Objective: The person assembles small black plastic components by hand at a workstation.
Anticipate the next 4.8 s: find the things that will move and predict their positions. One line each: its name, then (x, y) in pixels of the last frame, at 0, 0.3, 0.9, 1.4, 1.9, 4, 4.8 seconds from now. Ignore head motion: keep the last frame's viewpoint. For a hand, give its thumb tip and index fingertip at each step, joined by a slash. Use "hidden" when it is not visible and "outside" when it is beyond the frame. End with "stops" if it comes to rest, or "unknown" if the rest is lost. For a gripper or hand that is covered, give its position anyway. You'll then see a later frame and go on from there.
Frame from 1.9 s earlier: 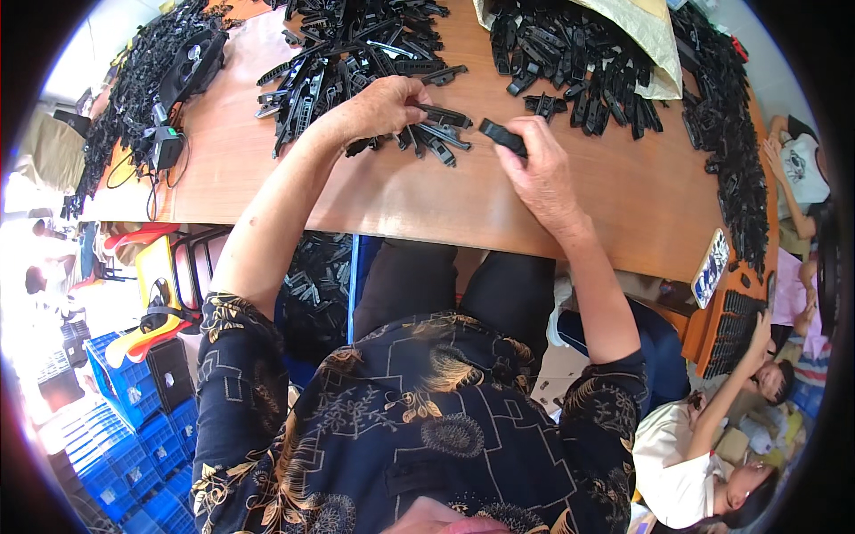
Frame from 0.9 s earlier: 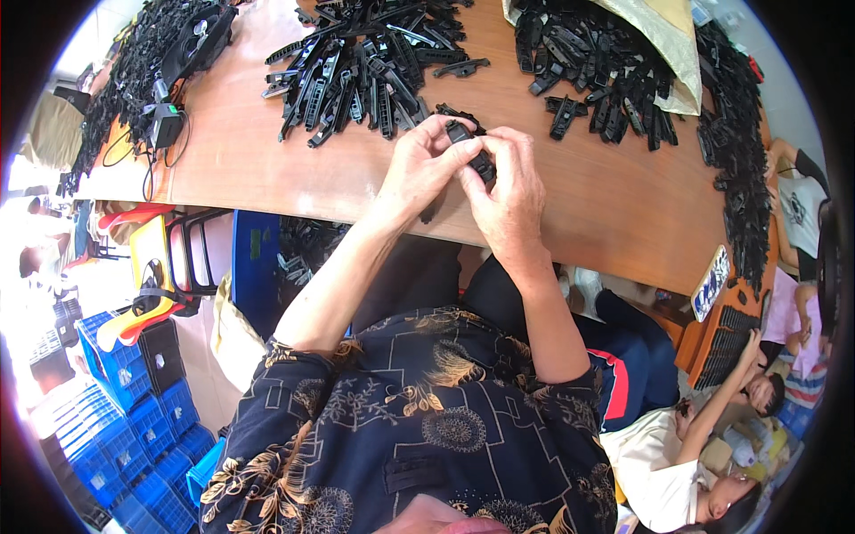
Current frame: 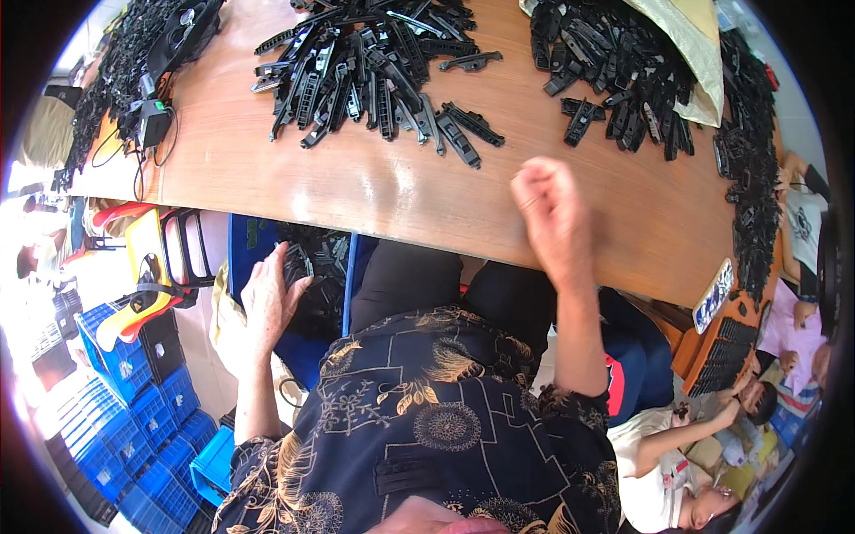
short black plastic cover: (578, 124) (584, 133) (555, 144) (509, 150) (497, 153) (483, 127) (450, 147)
long black plastic strip: (474, 125) (474, 125) (500, 110) (486, 134) (485, 132) (488, 143) (455, 154)
short black plastic cover: (583, 108) (583, 108) (583, 108) (583, 108) (583, 108) (539, 121) (490, 149)
long black plastic strip: (470, 61) (470, 61) (470, 61) (470, 61) (470, 61) (524, 122) (498, 138)
left hand: (301, 273)/(285, 244) (385, 178)/(385, 164) (508, 100)/(512, 88) (480, 110)/(496, 102) (484, 146)/(489, 130) (526, 132)/(515, 96) (497, 145)/(495, 121)
right hand: (511, 190)/(524, 169) (603, 142)/(584, 111) (563, 148)/(547, 121) (534, 148)/(502, 127) (507, 159)/(494, 140) (546, 153)/(564, 141) (482, 179)/(492, 159)

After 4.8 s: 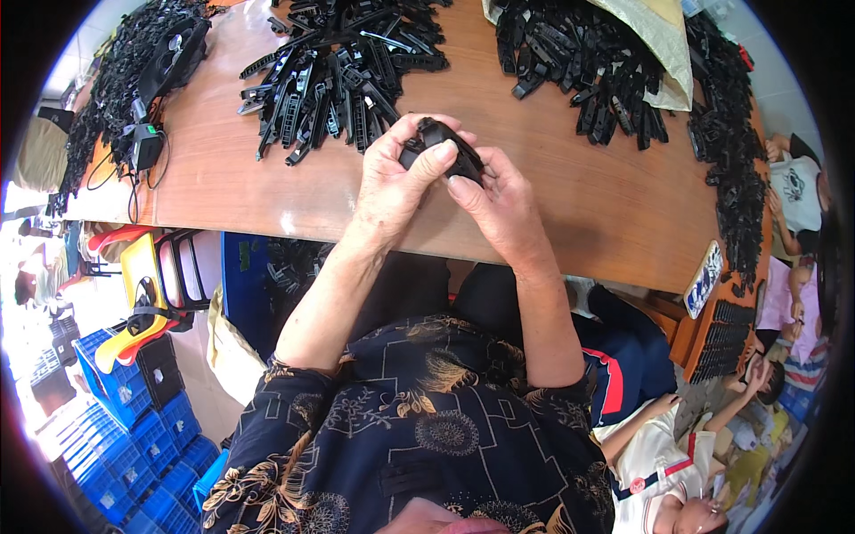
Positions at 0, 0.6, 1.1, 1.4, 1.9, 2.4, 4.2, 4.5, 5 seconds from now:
short black plastic cover: (452, 154) (287, 288) (279, 267) hidden hidden hidden hidden hidden hidden
long black plastic strip: (457, 142) (288, 295) (280, 271) hidden hidden hidden hidden hidden hidden
bunch of black plastic covers: (594, 80) (595, 79) (555, 92) (560, 88) (539, 102) (552, 106) stops
long black plastic strip: hidden (434, 153) (434, 153) (434, 153) (434, 153) (439, 153) (423, 196) (412, 187) (385, 204)
short black plastic cover: hidden hidden hidden hidden hidden (486, 135) (436, 206) (424, 199) (391, 211)
short black plastic cover: hidden hidden hidden hidden hidden hidden (480, 141) (480, 141) (448, 156)
left hand: (454, 147)/(452, 126) (282, 293)/(289, 265) (287, 272)/(285, 263) (278, 275)/(274, 263) (326, 234)/(332, 222) (414, 154)/(425, 132) (438, 210)/(440, 190) (414, 189)/(420, 185) (396, 155)/(387, 139)
right hand: (446, 182)/(456, 163) (625, 100)/(648, 84) (564, 97)/(582, 81) (510, 17)/outside (497, 58)/(501, 38) (523, 151)/(538, 137) (436, 234)/(439, 221) (431, 218)/(443, 206) (478, 175)/(464, 156)

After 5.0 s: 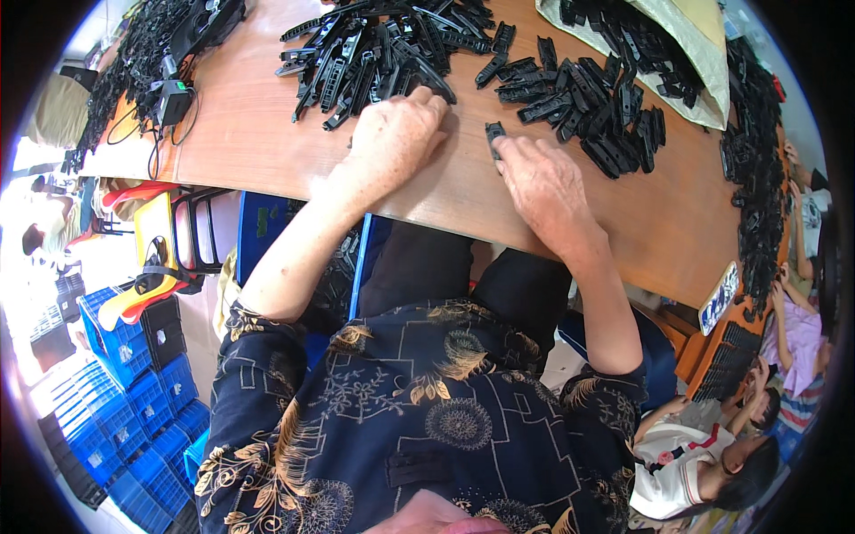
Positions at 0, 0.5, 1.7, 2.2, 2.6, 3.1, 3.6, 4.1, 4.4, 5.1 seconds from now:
long black plastic strip: (426, 179) (400, 193) (385, 223) hidden hidden hidden hidden hidden hidden hidden
short black plastic cover: (431, 187) (398, 195) (384, 226) hidden hidden hidden hidden hidden hidden hidden
long black plastic strip: (438, 130) (435, 133) (390, 167) (292, 247) hidden hidden hidden hidden hidden hidden
short black plastic cover: (496, 139) (488, 143) (405, 169) (293, 244) hidden hidden hidden hidden hidden hidden
short black plastic cover: (540, 109) (540, 109) (540, 109) (528, 114) (525, 97) (500, 127) (486, 141) (456, 165) (431, 181) hidden
long black plastic strip: hidden (434, 84) (434, 84) (434, 84) (439, 85) (469, 100) (474, 127) (445, 149) (439, 175) hidden
left hand: (439, 133)/(432, 116) (436, 134)/(424, 125) (396, 173)/(399, 155) (305, 247)/(299, 226) (413, 90)/(431, 70) (468, 115)/(473, 90) (471, 148)/(487, 121) (460, 163)/(460, 138) (430, 179)/(433, 154) (392, 119)/(401, 101)
right hand: (520, 163)/(508, 142) (500, 156)/(500, 144) (412, 194)/(421, 177) (542, 124)/(530, 103) (548, 115)/(538, 97) (511, 140)/(501, 115) (495, 157)/(495, 143) (472, 178)/(483, 158) (435, 215)/(445, 187) (542, 106)/(531, 93)

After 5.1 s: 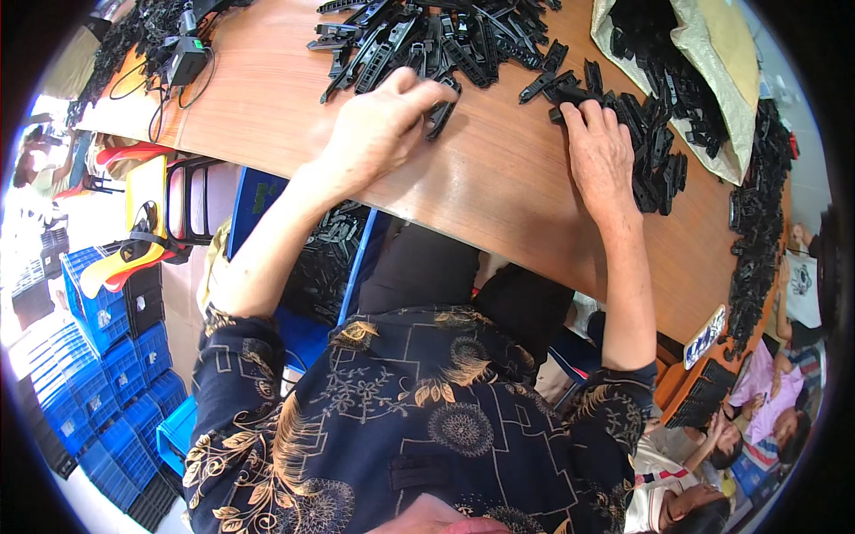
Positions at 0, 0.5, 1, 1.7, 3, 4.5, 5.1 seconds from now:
short black plastic cover: hidden hidden (467, 127) (447, 159) hidden hidden hidden
long black plastic strip: hidden hidden (462, 126) (445, 160) hidden hidden hidden
long black plastic strip: (442, 113) (488, 89) (496, 118) (468, 145) hidden hidden hidden
short black plastic cover: (562, 116) (570, 105) (513, 139) (480, 164) hidden hidden hidden
short black plastic cover: hidden hidden (573, 99) (573, 99) (529, 115) (483, 172) (474, 179)
long black plastic strip: hidden hidden (428, 102) (428, 102) (428, 102) (455, 187) (464, 168)
left hand: (432, 119)/(444, 102) (491, 103)/(486, 90) (492, 119)/(486, 118) (486, 158)/(477, 142) (360, 174)/(358, 159) (452, 163)/(467, 163) (480, 185)/(472, 159)
right hand: (579, 134)/(571, 118) (567, 118)/(568, 101) (508, 153)/(518, 127) (468, 179)/(483, 156) (546, 122)/(539, 113) (483, 205)/(474, 191) (473, 191)/(490, 147)

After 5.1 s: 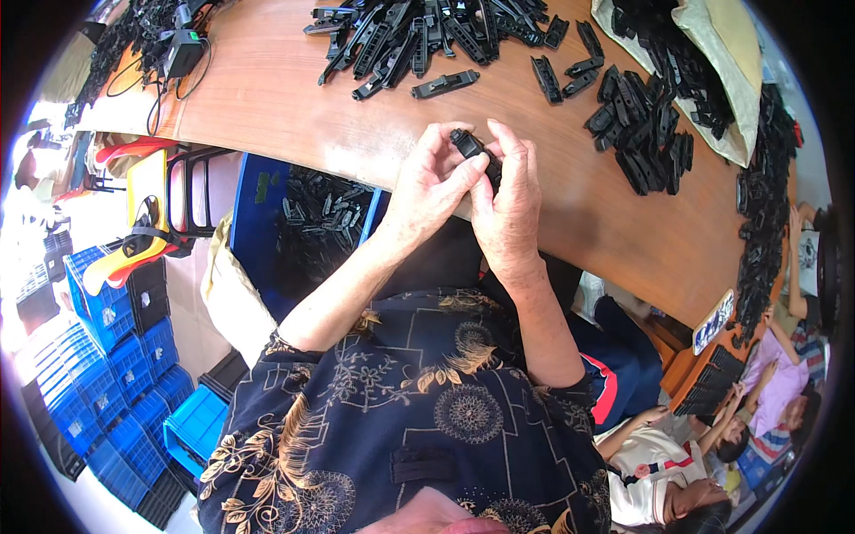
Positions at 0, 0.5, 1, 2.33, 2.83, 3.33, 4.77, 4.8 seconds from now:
short black plastic cover: (477, 155) (462, 159) (446, 146) (404, 107) (416, 111) (433, 138) hidden hidden
long black plastic strip: (466, 143) (470, 147) (453, 138) (404, 110) (413, 113) (431, 140) hidden hidden
long black plastic strip: (445, 84) (445, 84) (445, 84) (458, 126) (465, 137) (466, 128) hidden hidden
short black plastic cover: (546, 79) (546, 79) (546, 79) (472, 112) (482, 130) (481, 141) hidden hidden
left hand: (483, 162)/(474, 135) (462, 158)/(463, 129) (442, 139)/(442, 128) (443, 105)/(434, 106) (453, 103)/(444, 103) (465, 131)/(451, 110) (340, 139)/(327, 123) (346, 125)/(335, 109)
right hand: (476, 169)/(492, 122) (464, 191)/(489, 145) (453, 179)/(471, 167) (476, 128)/(476, 112) (489, 148)/(497, 135) (486, 159)/(489, 144) (475, 178)/(481, 167) (492, 166)/(497, 155)

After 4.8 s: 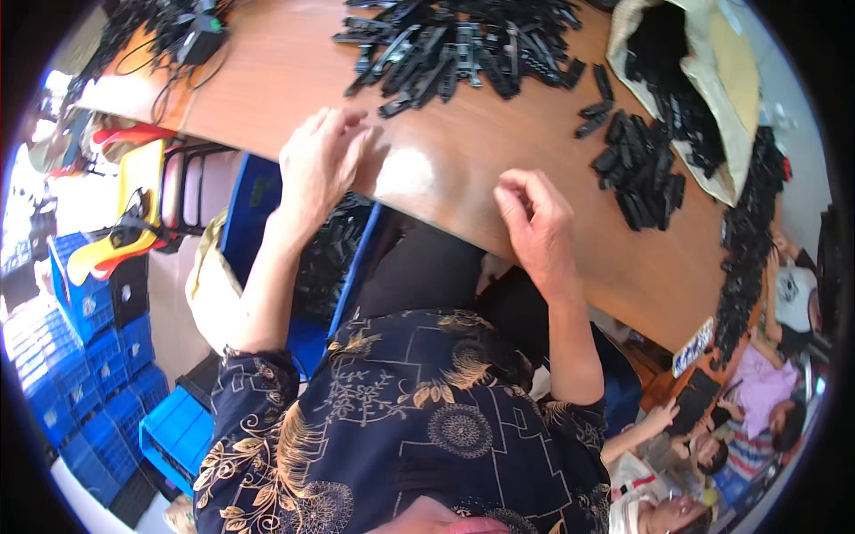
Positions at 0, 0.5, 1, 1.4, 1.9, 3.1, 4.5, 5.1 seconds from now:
long black plastic strip: hidden (408, 111) (447, 113) (463, 157) (476, 160) hidden (446, 144) hidden
short black plastic cover: (590, 125) (588, 124) (516, 140) (483, 173) (490, 176) hidden (449, 145) hidden
long black plastic strip: hidden (453, 108) (453, 108) (453, 108) (453, 108) (460, 139) (470, 128) (424, 94)
short black plastic cover: hidden hidden (592, 97) (592, 97) (592, 97) (582, 115) (480, 146) (428, 95)
left hand: (369, 135)/(360, 118) (399, 122)/(398, 106) (433, 118)/(425, 92) (453, 173)/(469, 139) (491, 172)/(490, 153) (441, 131)/(456, 117) (485, 142)/(482, 122) (448, 99)/(436, 98)
right hand: (506, 192)/(511, 182) (585, 136)/(589, 125) (524, 159)/(527, 116) (479, 189)/(483, 166) (489, 191)/(501, 168) (580, 117)/(579, 89) (474, 172)/(477, 154) (558, 96)/(574, 84)

